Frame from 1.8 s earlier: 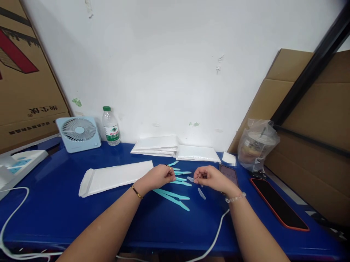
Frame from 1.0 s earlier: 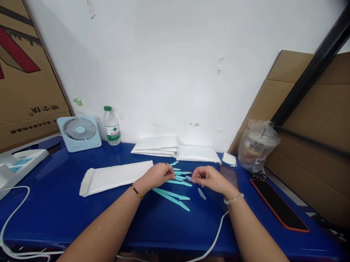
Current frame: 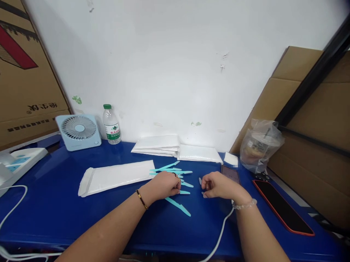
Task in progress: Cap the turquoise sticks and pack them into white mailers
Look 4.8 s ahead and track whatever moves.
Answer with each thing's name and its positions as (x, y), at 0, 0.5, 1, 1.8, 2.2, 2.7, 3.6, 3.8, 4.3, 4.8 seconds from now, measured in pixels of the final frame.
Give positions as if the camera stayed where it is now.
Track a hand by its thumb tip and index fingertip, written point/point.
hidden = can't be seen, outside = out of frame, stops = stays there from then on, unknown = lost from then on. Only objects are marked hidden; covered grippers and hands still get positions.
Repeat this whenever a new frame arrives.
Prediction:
bunch of turquoise sticks: (174, 172) (174, 172) (174, 172) (174, 172) (174, 172) (174, 172) (181, 178) (181, 181) (181, 178) (171, 176)
turquoise stick: (176, 205) (176, 205) (176, 205) (180, 207) (182, 174) (183, 173) hidden hidden hidden hidden
turquoise stick: (182, 192) (184, 173) (183, 172) hidden hidden hidden hidden hidden hidden hidden
clear plastic cap: (203, 194) (202, 170) (194, 168) hidden hidden hidden hidden hidden hidden hidden
clear plastic cap: (201, 181) (201, 181) (201, 181) (198, 178) (198, 166) (195, 169) hidden hidden hidden hidden
left hand: (179, 191)/(177, 193) (182, 173)/(181, 178) (182, 171)/(180, 175) (179, 207)/(179, 202) (183, 177)/(180, 177) (183, 175)/(179, 175) (176, 186)/(177, 177) (174, 187)/(178, 180) (174, 183)/(177, 177) (186, 178)/(184, 173)
right hand: (206, 195)/(205, 192) (202, 169)/(201, 165) (197, 168)/(198, 168) (200, 181)/(200, 179) (202, 163)/(204, 164) (199, 165)/(201, 170) (190, 189)/(185, 166) (191, 189)/(182, 169) (192, 185)/(187, 180) (163, 167)/(158, 169)

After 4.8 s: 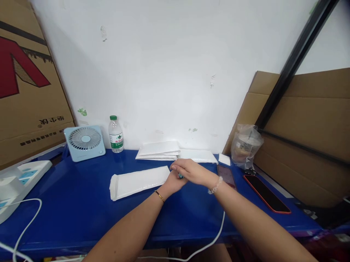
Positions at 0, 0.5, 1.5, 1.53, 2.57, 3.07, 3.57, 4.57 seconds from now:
white padded mailer: (139, 182) (139, 182) (158, 167) (158, 165) (168, 163) (162, 161) (183, 146) (198, 154)
bunch of turquoise sticks: (180, 175) (186, 186) (205, 169) (204, 169) (185, 158) (163, 161) hidden hidden
left hand: (191, 177)/(189, 172) (196, 196)/(193, 192) (140, 143)/(151, 143) (141, 145)/(151, 145) (165, 153)/(170, 152) (162, 153)/(164, 151) (159, 156)/(169, 160) (167, 159)/(172, 161)
right hand: (175, 167)/(170, 169) (186, 183)/(180, 183) (191, 171)/(191, 163) (189, 175)/(189, 164) (170, 159)/(171, 159) (167, 159)/(165, 152) (199, 126)/(198, 129) (210, 152)/(213, 154)

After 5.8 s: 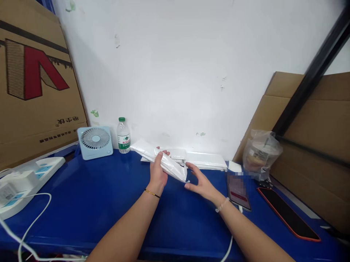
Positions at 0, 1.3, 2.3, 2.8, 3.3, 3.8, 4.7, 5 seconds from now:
white padded mailer: (160, 160) (144, 174) (140, 177) stops
bunch of turquoise sticks: hidden (184, 190) (197, 196) stops
left hand: (162, 153)/(159, 149) (156, 181)/(151, 155) (192, 191)/(190, 190) (190, 185)/(188, 186) (182, 181)/(182, 180) (186, 184)/(183, 181) (191, 190)/(188, 188) (188, 188)/(187, 190)
right hand: (187, 184)/(187, 165) (193, 183)/(187, 175) (200, 186)/(201, 189) (203, 183)/(202, 185) (196, 181)/(195, 179) (203, 184)/(203, 184) (212, 204)/(212, 200) (206, 190)/(206, 190)

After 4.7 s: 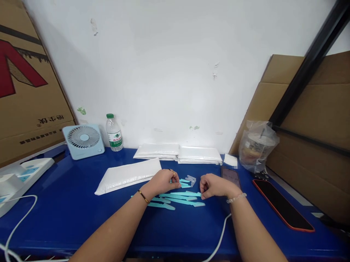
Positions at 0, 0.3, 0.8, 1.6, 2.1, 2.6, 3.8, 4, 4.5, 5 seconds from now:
turquoise stick: (161, 205) (161, 205) (161, 205) (161, 205) (161, 205) (161, 205) (161, 205) (161, 205) (169, 198) (166, 182)
left hand: (181, 187)/(178, 185) (179, 184)/(177, 186) (180, 188)/(177, 186) (175, 185)/(174, 180) (177, 184)/(175, 183) (181, 192)/(180, 192) (174, 187)/(173, 188) (175, 185)/(173, 185) (164, 204)/(165, 202) (175, 180)/(173, 183)
right hand: (202, 199)/(203, 195) (197, 186)/(197, 186) (191, 193)/(193, 191) (193, 187)/(194, 185) (194, 185)/(197, 183) (194, 192)/(195, 192) (185, 187)/(185, 188) (187, 185)/(188, 186) (188, 184)/(185, 183) (195, 176)/(190, 174)

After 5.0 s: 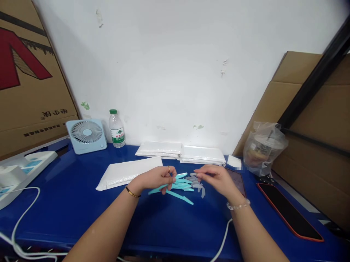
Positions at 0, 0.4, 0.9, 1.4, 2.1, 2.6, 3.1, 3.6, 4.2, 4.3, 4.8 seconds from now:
turquoise stick: (170, 182) (176, 168) (178, 170) (179, 172) hidden hidden hidden hidden hidden hidden hidden
turquoise stick: hidden hidden hidden hidden (177, 176) (178, 169) (176, 167) (176, 167) (180, 169) hidden hidden
left hand: (178, 179)/(175, 182) (176, 169)/(176, 169) (176, 170)/(177, 170) (179, 173)/(179, 173) (174, 182)/(170, 182) (181, 173)/(176, 180) (181, 170)/(173, 175) (181, 170)/(174, 175) (180, 170)/(180, 168) (180, 173)/(180, 169) (178, 180)/(176, 180)
right hand: (198, 176)/(193, 174) (199, 166)/(196, 165) (197, 168)/(195, 167) (190, 173)/(187, 171) (197, 185)/(197, 186) (200, 165)/(199, 165) (200, 168)/(199, 166) (197, 171)/(195, 169) (196, 175)/(195, 174) (195, 176)/(195, 176) (198, 171)/(198, 172)

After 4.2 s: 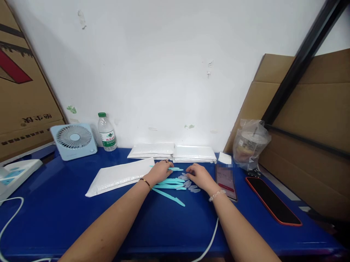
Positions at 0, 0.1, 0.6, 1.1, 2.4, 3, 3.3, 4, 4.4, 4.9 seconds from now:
left hand: (172, 170)/(173, 168) (173, 173)/(173, 169) (170, 180)/(169, 180) (173, 174)/(170, 175) (169, 178)/(168, 179) (171, 187)/(168, 185) (169, 180)/(168, 181) (172, 178)/(172, 179) (171, 185)/(170, 182) (170, 180)/(168, 180)
right hand: (188, 174)/(187, 173) (187, 175)/(187, 175) (189, 170)/(189, 171) (186, 172)/(186, 172) (187, 180)/(187, 181) (188, 176)/(186, 177) (191, 181)/(190, 183) (187, 177)/(186, 179) (190, 184)/(190, 184) (187, 181)/(189, 181)

